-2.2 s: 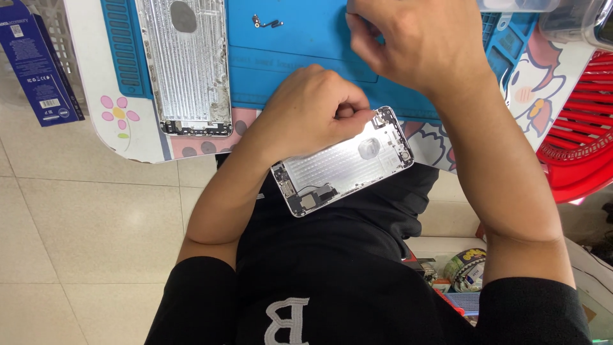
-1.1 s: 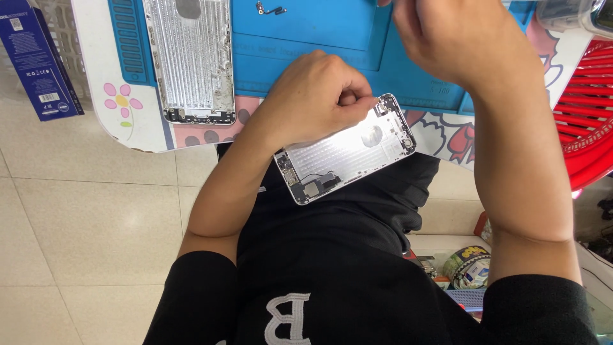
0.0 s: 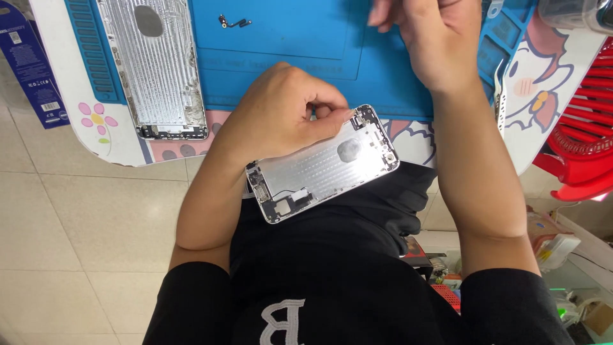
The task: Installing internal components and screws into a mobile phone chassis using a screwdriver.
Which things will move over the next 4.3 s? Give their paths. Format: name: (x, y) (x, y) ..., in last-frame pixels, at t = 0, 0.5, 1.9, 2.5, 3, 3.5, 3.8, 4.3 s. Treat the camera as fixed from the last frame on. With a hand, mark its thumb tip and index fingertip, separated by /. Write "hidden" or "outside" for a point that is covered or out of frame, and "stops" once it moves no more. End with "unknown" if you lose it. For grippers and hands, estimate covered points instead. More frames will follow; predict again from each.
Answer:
silver phone chassis with speaker module: (323, 165) (325, 162) (322, 161) (321, 160) (321, 159) (322, 160) (323, 159) (341, 131)
gold precision screwdriver: (408, 18) (393, 9) (389, 11) (386, 11) (389, 11) (393, 12) (418, 12) (450, 94)
left hand: (349, 119)/(342, 119) (348, 118)/(340, 118) (346, 115)/(337, 118) (345, 114)/(337, 118) (346, 114)/(337, 116) (346, 114)/(337, 116) (347, 114)/(337, 117) (345, 84)/(336, 87)
right hand: outside outside (368, 9)/outside (366, 13)/outside (369, 12)/(367, 3) (372, 8)/(365, 6) (380, 6)/(373, 4) (434, 86)/(441, 82)

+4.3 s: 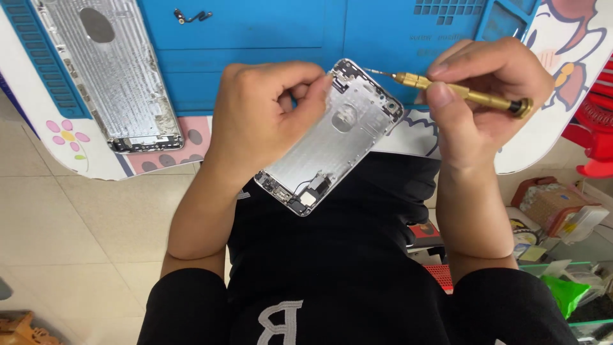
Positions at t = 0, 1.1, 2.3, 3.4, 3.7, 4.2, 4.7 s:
silver phone chassis with speaker module: (327, 137) (333, 105) (335, 104) (319, 121) (315, 121) (312, 121) (310, 122)
gold precision screwdriver: (452, 90) (399, 84) (395, 86) (367, 86) (353, 92) (351, 91) (381, 80)
left hand: (328, 83)/(318, 86) (323, 59)/(315, 60) (325, 56)/(315, 63) (306, 55)/(308, 67) (302, 56)/(304, 70) stops
right hand: (433, 82)/(442, 75) (386, 78)/(396, 70) (380, 80)/(391, 73) (377, 102)/(378, 83) (361, 98)/(369, 91) (367, 100)/(362, 98) (438, 92)/(439, 86)

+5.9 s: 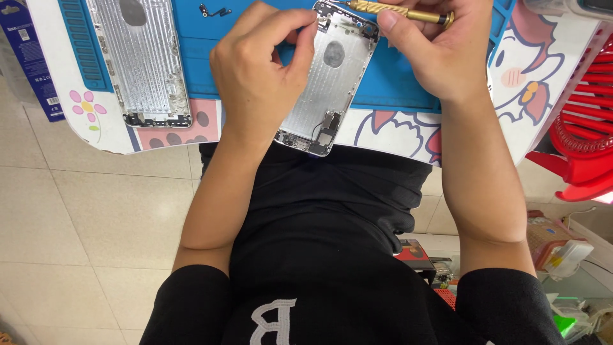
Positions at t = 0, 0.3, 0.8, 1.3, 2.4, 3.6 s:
gold precision screwdriver: (396, 11) (395, 16) (391, 36) (389, 38) (399, 35) (391, 40)
left hand: (313, 22)/(309, 17) (304, 25)/outside (320, 47)/(311, 28) (329, 50)/(314, 36) (323, 45)/(313, 36) (326, 43)/(310, 38)
right hand: (389, 17)/(397, 14) (389, 21)/(393, 14) (382, 42)/(388, 34) (380, 46)/(385, 38) (392, 43)/(396, 38) (383, 47)/(383, 42)

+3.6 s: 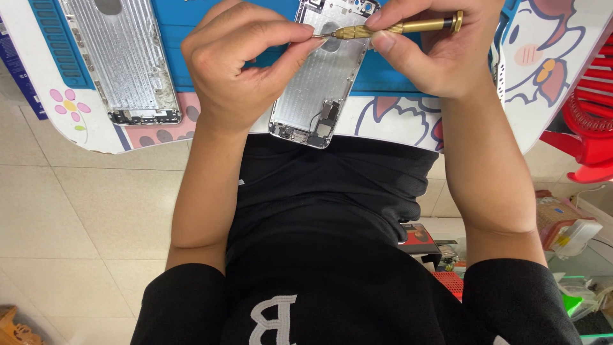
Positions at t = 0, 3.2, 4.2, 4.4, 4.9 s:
silver phone chassis with speaker module: (322, 63) (318, 96) (300, 90) (296, 93) (281, 85)
gold precision screwdriver: (393, 28) hidden outside outside outside
left hand: (322, 34)/(303, 30) (324, 28)/(319, 37) (330, 42)/(335, 46) (332, 45)/(338, 44) (328, 40)/(339, 33)
right hand: (384, 36)/(384, 30) outside outside outside outside

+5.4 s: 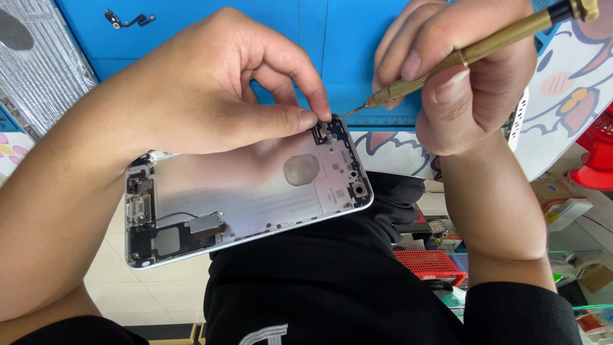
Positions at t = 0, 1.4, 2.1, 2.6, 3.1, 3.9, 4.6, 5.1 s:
silver phone chassis with speaker module: (249, 189) (261, 184) (261, 185) (260, 187) (257, 182) (280, 130) (298, 128) (302, 135)
gold precision screwdriver: (464, 58) (397, 104) (389, 103) (471, 121) (466, 118) (467, 26) (477, 88) (461, 88)
left hand: (305, 125)/(321, 118) (310, 119)/(322, 91) (312, 108)/(321, 105) (315, 105)/(323, 108) (317, 104)/(327, 107) (277, 38)/(281, 39) (273, 53)/(265, 35) (285, 72)/(279, 69)
right hand: (445, 87)/(419, 57) (391, 145)/(362, 108) (382, 144)/(351, 112) (481, 172)/(414, 111) (479, 168)/(402, 117) (566, 43)/(517, 18) (531, 96)/(450, 77) (512, 95)/(434, 79)

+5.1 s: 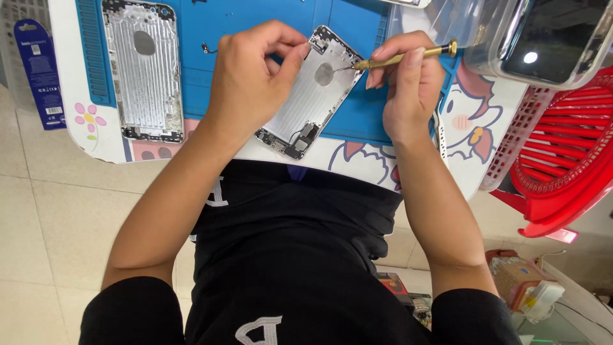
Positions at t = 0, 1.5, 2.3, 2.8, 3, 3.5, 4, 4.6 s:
silver phone chassis with speaker module: (309, 93) (325, 77) stops
gold precision screwdriver: (397, 58) (388, 64) (385, 69) (385, 68) (385, 69) (387, 67) (383, 70) (404, 55)
left hand: (305, 46)/(301, 46) (329, 81)/(315, 70) (335, 85)/(312, 74) (332, 77)/(312, 73) (334, 81)/(310, 74) (335, 81)/(308, 76) (334, 83)/(308, 78) (306, 70)/(305, 52)
right hand: (419, 54)/(384, 59) (406, 55)/(376, 68) (381, 67)/(371, 67) (379, 68)/(370, 66) (378, 69)/(370, 67) (379, 68)/(371, 66) (376, 71)/(368, 68) (400, 54)/(387, 54)

